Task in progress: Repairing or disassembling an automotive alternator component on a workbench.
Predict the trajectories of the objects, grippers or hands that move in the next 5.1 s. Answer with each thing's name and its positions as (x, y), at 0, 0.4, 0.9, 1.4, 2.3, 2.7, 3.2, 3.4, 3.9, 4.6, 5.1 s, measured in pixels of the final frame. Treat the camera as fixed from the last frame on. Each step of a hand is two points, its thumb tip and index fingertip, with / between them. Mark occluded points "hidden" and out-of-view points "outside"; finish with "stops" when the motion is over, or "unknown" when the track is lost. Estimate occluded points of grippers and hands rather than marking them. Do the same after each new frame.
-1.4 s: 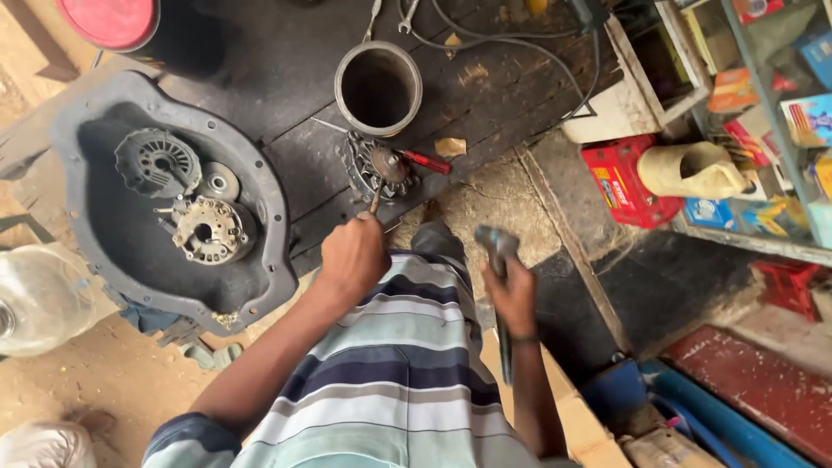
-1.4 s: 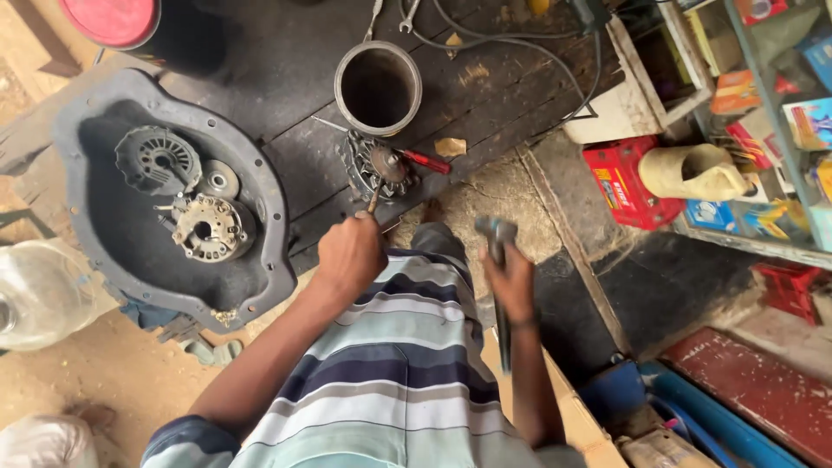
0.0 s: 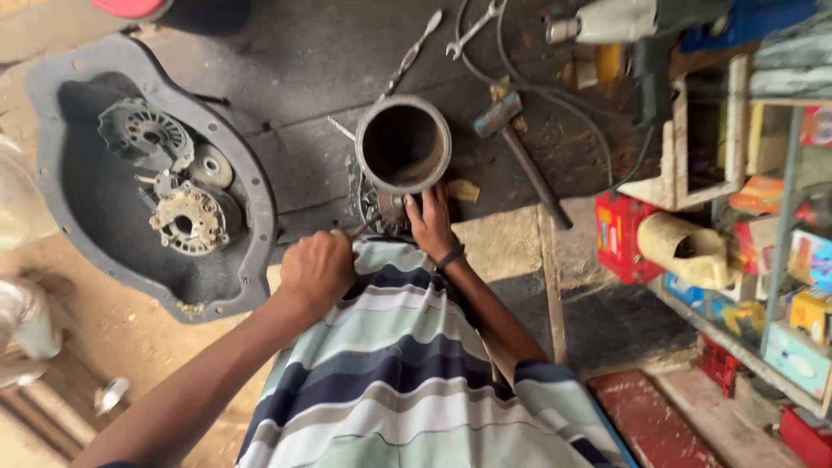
screwdriver with tan handle: (351, 235) (347, 238) (339, 237) (336, 243) (333, 237) (345, 243) (334, 231) (336, 224) (327, 223) (328, 236) (330, 224)
alternator housing with rotor: (383, 205) (383, 206) (375, 206) (377, 208) (384, 214) (384, 218) (385, 223) (383, 222) (387, 217) (375, 210) (382, 222)
left hand: (338, 261)/(335, 253) (343, 253)/(325, 258) (318, 249)/(317, 246) (322, 250)/(315, 252) (335, 240)/(315, 244) (338, 247)/(324, 254) (317, 238)/(305, 242) (318, 231)/(313, 228) (306, 230)/(298, 226) (321, 258)/(308, 250) (327, 230)/(314, 218)
right hand: (410, 195)/(418, 175) (376, 238)/(414, 184) (376, 240)/(412, 181) (378, 241)/(412, 181) (380, 239)/(419, 176) (381, 242)/(417, 177) (382, 244)/(417, 177) (384, 246)/(409, 178) (384, 242)/(402, 175) stops

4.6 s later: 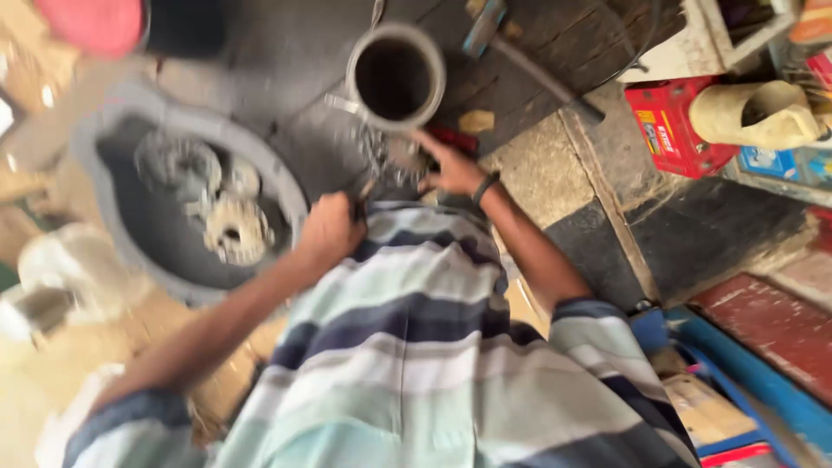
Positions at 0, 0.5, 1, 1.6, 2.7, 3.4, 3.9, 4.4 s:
screwdriver with tan handle: (360, 202) (357, 184) (350, 156) (359, 177) (370, 193) (351, 178) (336, 177) (338, 184)
alternator housing with rotor: (394, 159) (402, 153) (405, 157) (399, 161) (399, 157) (391, 155) (381, 149) (371, 118)
left hand: (361, 227)/(348, 224) (356, 194)/(342, 188) (353, 163)/(334, 157) (349, 199)/(345, 200) (368, 210)/(355, 221) (369, 200)/(355, 199) (376, 183)/(340, 179) (416, 149)/(358, 107)
right hand: (420, 194)/(410, 131) (421, 191)/(408, 126) (424, 194)/(407, 133) (422, 151)/(416, 129) (419, 147)/(409, 125) (395, 161)/(399, 125) (390, 149)/(393, 135) (396, 114)/(403, 95)

